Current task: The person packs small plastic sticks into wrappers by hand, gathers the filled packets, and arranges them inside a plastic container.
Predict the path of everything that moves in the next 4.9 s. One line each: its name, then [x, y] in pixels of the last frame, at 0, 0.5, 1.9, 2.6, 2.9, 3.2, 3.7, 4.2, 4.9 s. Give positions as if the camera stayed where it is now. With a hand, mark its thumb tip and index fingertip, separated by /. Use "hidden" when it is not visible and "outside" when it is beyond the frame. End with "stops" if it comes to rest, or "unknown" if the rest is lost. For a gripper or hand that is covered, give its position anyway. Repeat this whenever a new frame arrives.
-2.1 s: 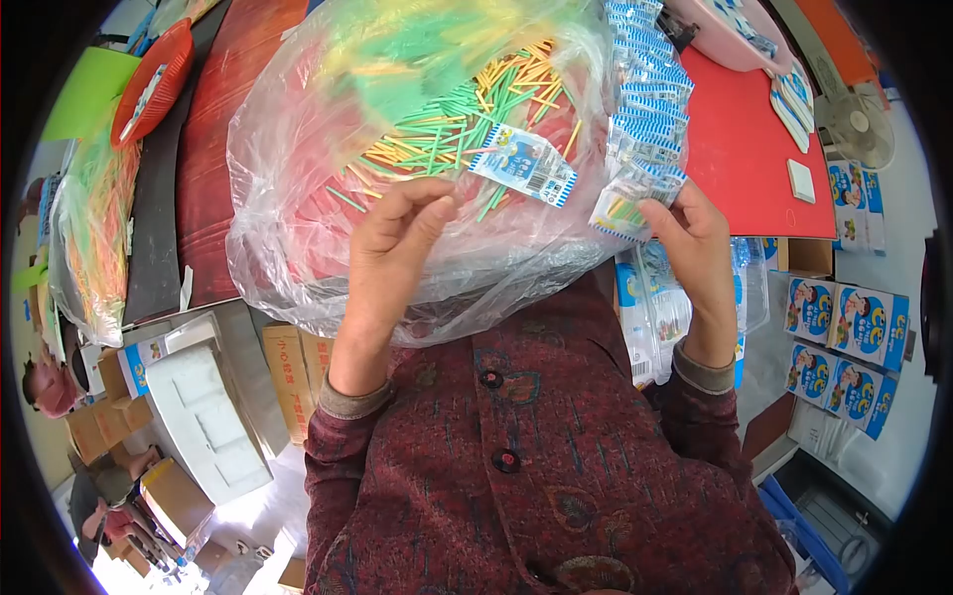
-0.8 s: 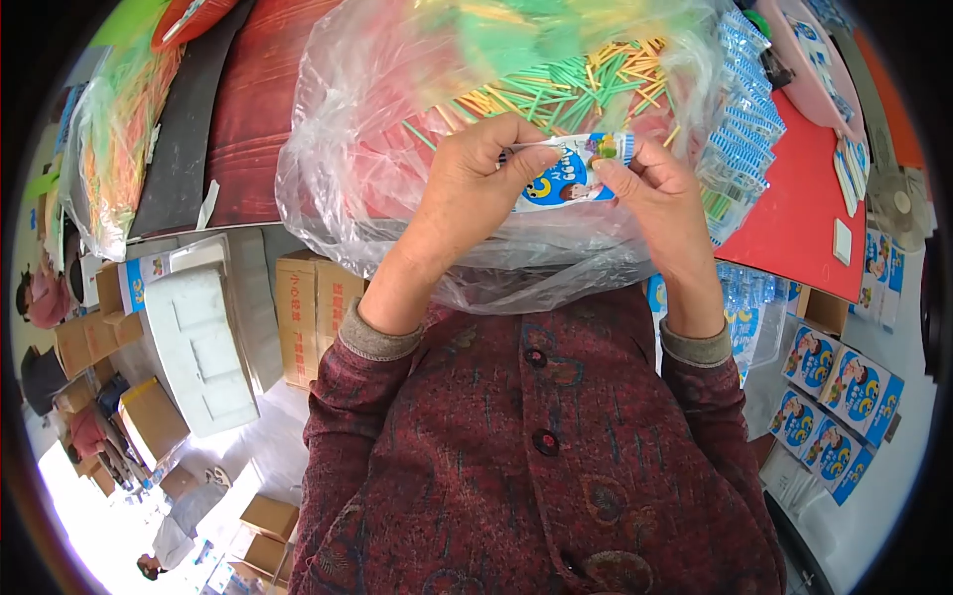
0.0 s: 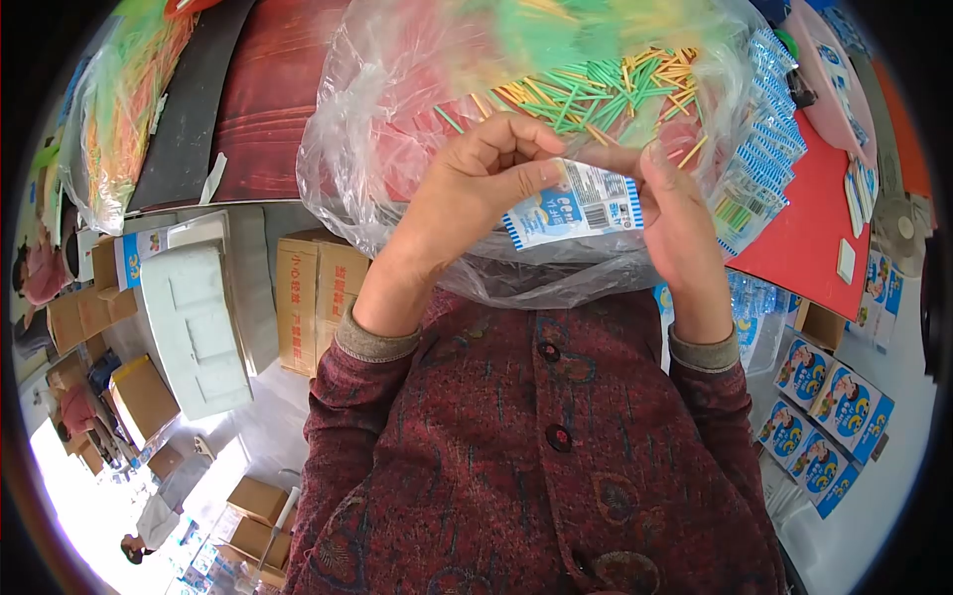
blue and white wrapper: [573, 205] [571, 213] [464, 88] [425, 79] [426, 83] [434, 88] [525, 156] [516, 170] [514, 169]
bunch of green and yellow sticks: hidden hidden hidden hidden [549, 82] [569, 98] [553, 98] [550, 106] [541, 100]
left hand: [555, 172]/[560, 144] [566, 196]/[562, 196] [446, 96]/[445, 106] [397, 71]/[417, 63] [398, 72]/[418, 63] [404, 77]/[423, 71] [513, 153]/[508, 144] [509, 163]/[502, 155] [504, 161]/[499, 156]
right hand: [628, 158]/[600, 173] [600, 178]/[590, 161] [531, 27]/[528, 8] [524, 96]/[544, 77] [541, 93]/[554, 83] [564, 102]/[571, 87] [543, 107]/[544, 89] [548, 131]/[560, 97] [553, 114]/[552, 91]

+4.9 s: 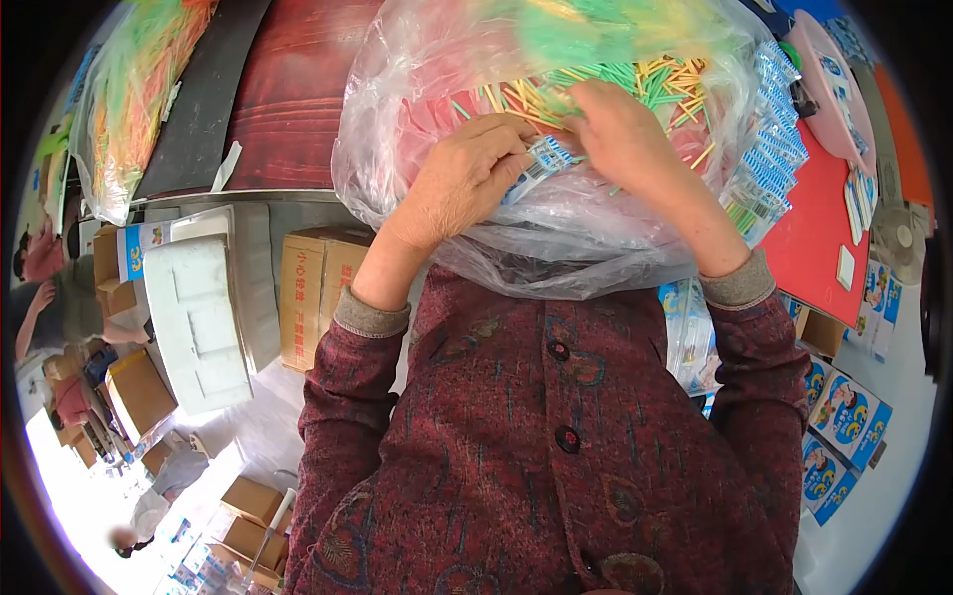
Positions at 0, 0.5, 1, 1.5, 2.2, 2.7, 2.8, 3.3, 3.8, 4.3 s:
blue and white wrapper: [536, 167] [550, 136] [560, 160] [568, 158] [570, 154] [580, 146] [577, 149] [598, 147] [608, 152] [727, 235]
bunch of green and yellow sticks: [561, 103] [633, 82] [643, 116] [726, 112] [680, 134] [663, 134] [640, 128] [584, 155] [600, 165] [714, 249]
left hand: [527, 159]/[522, 154] [534, 140]/[527, 131] [547, 150]/[539, 142] [560, 147]/[554, 141] [565, 135]/[556, 133] [565, 135]/[557, 130] [568, 139]/[560, 134] [579, 131]/[571, 106] [602, 155]/[597, 129] [700, 248]/[694, 232]
right hand: [573, 117]/[571, 94] [617, 98]/[603, 77] [623, 121]/[616, 112] [725, 105]/[712, 73] [662, 134]/[650, 107] [653, 136]/[634, 108] [634, 128]/[614, 99] [619, 136]/[607, 75] [620, 146]/[628, 95] [732, 245]/[730, 232]

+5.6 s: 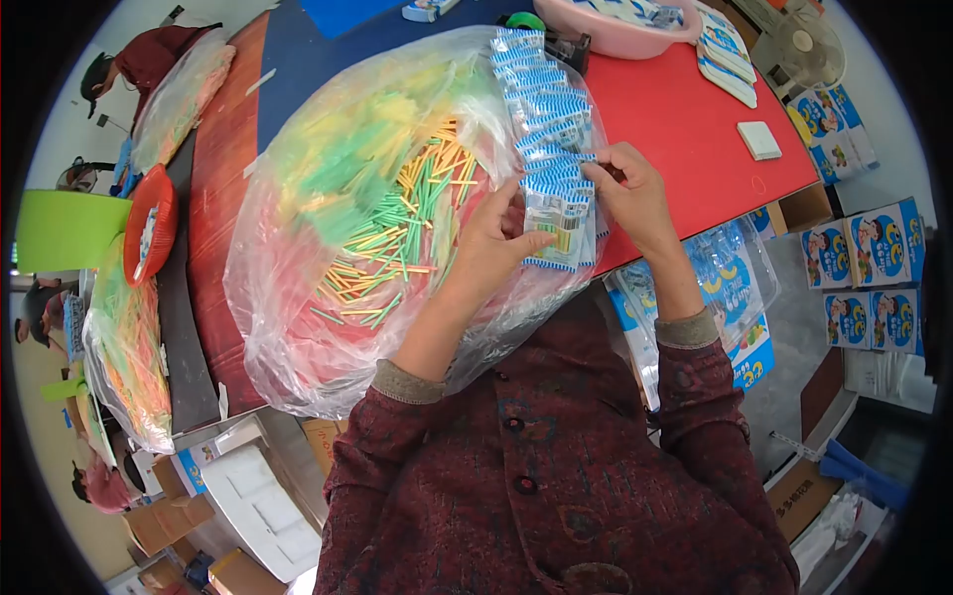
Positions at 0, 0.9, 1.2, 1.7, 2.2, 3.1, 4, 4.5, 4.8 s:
stack of filled blue packets: [555, 167] [569, 215] [569, 220] [570, 227] [570, 227] [580, 215] [550, 231] [546, 243] [523, 242]
left hand: [550, 238]/[531, 180] [549, 256]/[517, 180] [557, 263]/[531, 186] [552, 266]/[533, 191] [524, 180]/[513, 158] [542, 188]/[554, 177] [535, 267]/[522, 175] [534, 278]/[520, 202] [530, 275]/[519, 212]
right hand: [589, 168]/[586, 151] [608, 187]/[593, 181] [613, 225]/[596, 193] [563, 259]/[579, 202] [566, 253]/[575, 202] [569, 256]/[601, 186] [547, 275]/[554, 180] [536, 278]/[550, 183] [535, 270]/[533, 205]

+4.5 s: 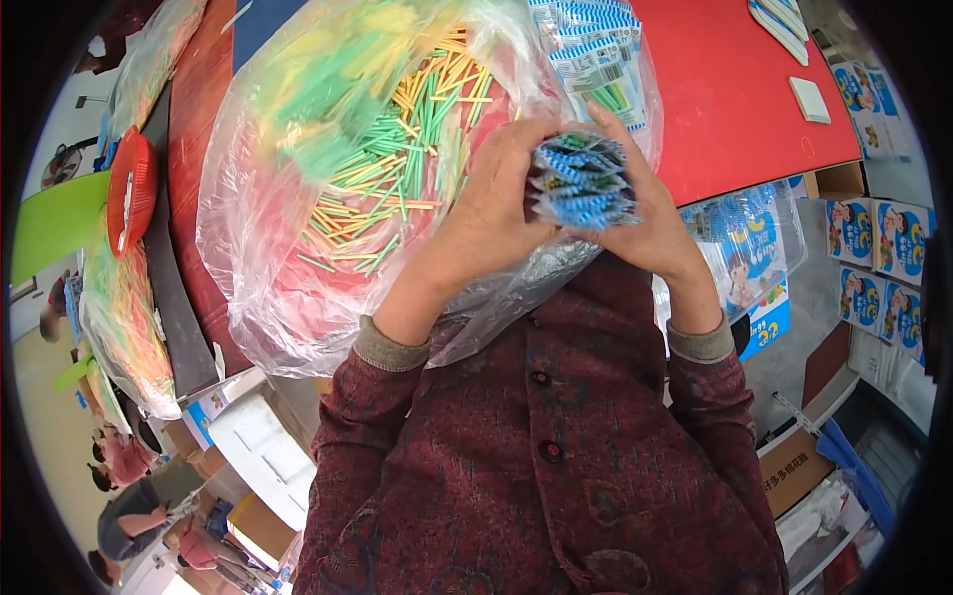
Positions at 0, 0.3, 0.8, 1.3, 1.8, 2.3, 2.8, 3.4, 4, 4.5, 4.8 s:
stack of filled blue packets: [582, 181] [607, 181] [777, 317] [757, 263] [719, 235] [716, 231] stops
left hand: [564, 222]/[552, 128] [557, 217]/[547, 140] [640, 300]/[657, 186] [672, 294]/[697, 222] [673, 284]/[695, 248] [674, 282]/[694, 250] [671, 283]/[690, 253] [664, 285]/[680, 254] [661, 285]/[679, 255] [612, 158]/[590, 92] [590, 109]/[542, 28]
right hand: [568, 225]/[592, 108] [567, 213]/[568, 133] [653, 317]/[698, 235] [714, 265]/[731, 252] [684, 237]/[697, 232] [676, 237]/[703, 236] [671, 234]/[694, 231] [687, 247]/[693, 234] [704, 239]/[709, 224] [803, 223]/[811, 206] [651, 90]/[670, 47]

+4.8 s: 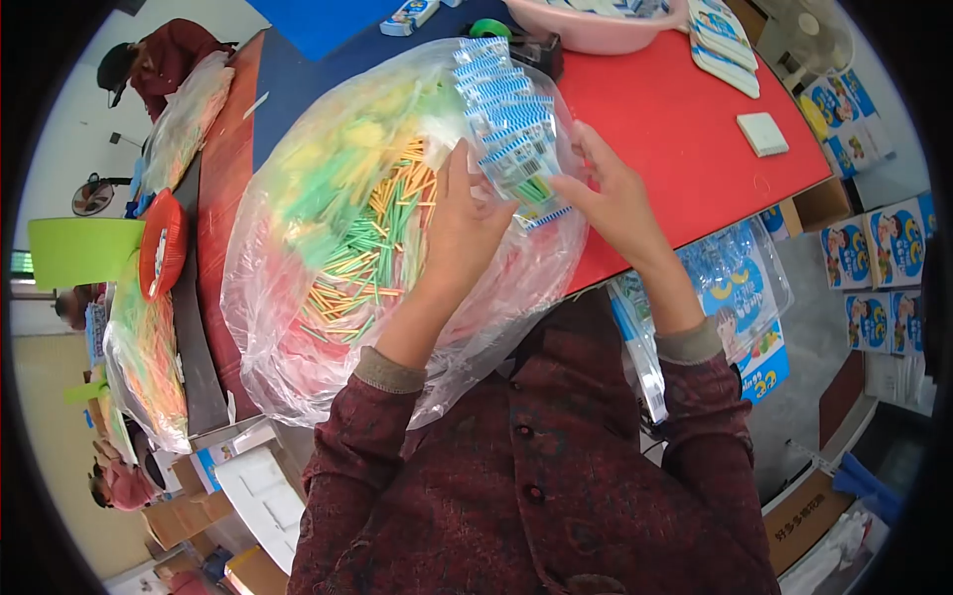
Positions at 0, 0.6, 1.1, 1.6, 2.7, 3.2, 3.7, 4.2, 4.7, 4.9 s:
stack of filled blue packets: [521, 156] [527, 161] [539, 168] [543, 179] [623, 369] [630, 358] [666, 316] [655, 303] stops
left hand: [512, 202]/[465, 140] [518, 205]/[476, 133] [517, 214]/[494, 148] [519, 215]/[496, 152] [597, 372]/[639, 307] [609, 389]/[641, 313] [613, 369]/[625, 300] [611, 359]/[630, 319] [619, 353]/[636, 319] [649, 337]/[666, 309]
right hand: [560, 176]/[580, 129] [524, 198]/[538, 133] [531, 215]/[542, 133] [530, 225]/[538, 162] [605, 395]/[637, 330] [619, 370]/[633, 342] [662, 323]/[681, 302] [643, 309]/[667, 296] [638, 306]/[661, 293] [638, 309]/[659, 295]

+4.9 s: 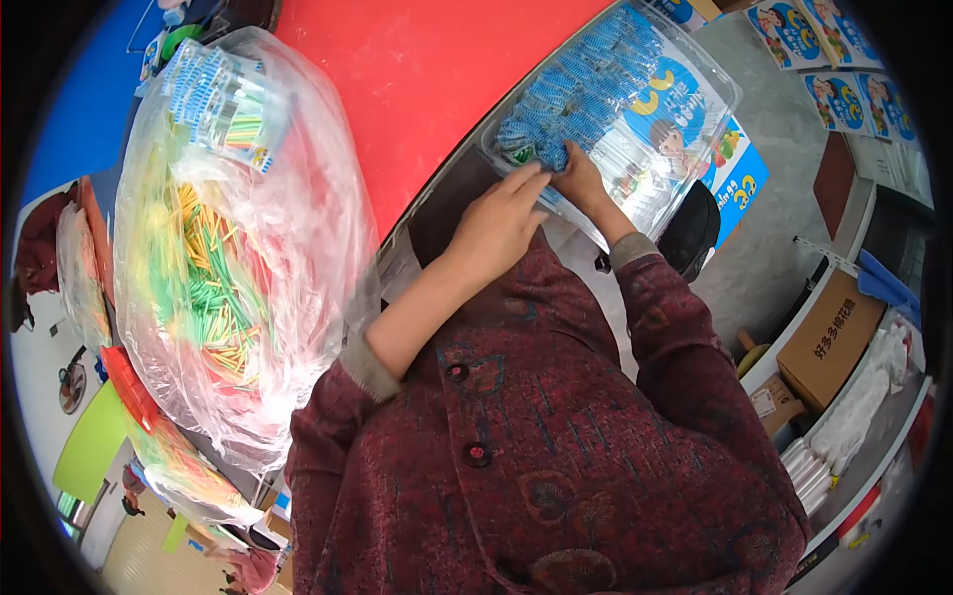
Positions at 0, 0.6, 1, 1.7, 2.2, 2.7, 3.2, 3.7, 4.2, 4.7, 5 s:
stack of filled blue packets: [554, 155] [572, 164] [570, 163] [566, 156] [570, 158] [553, 158] [555, 157] [546, 158] [542, 160] [545, 161] [547, 151]
left hand: [542, 218]/[549, 174] [552, 168]/[569, 146] [551, 169]/[559, 158] [548, 157]/[550, 159] [548, 149]/[560, 136] [515, 160]/[515, 156] [515, 152]/[515, 143] [512, 168]/[511, 153] stops
right hand: [540, 171]/[561, 143] [564, 180]/[572, 145] [582, 157]/[585, 142] [571, 148]/[570, 145] [582, 185]/[592, 164] [542, 179]/[560, 179] [575, 181]/[586, 157] [568, 184]/[557, 168] [558, 178]/[548, 161] [576, 196]/[576, 185] [551, 178]/[557, 179]

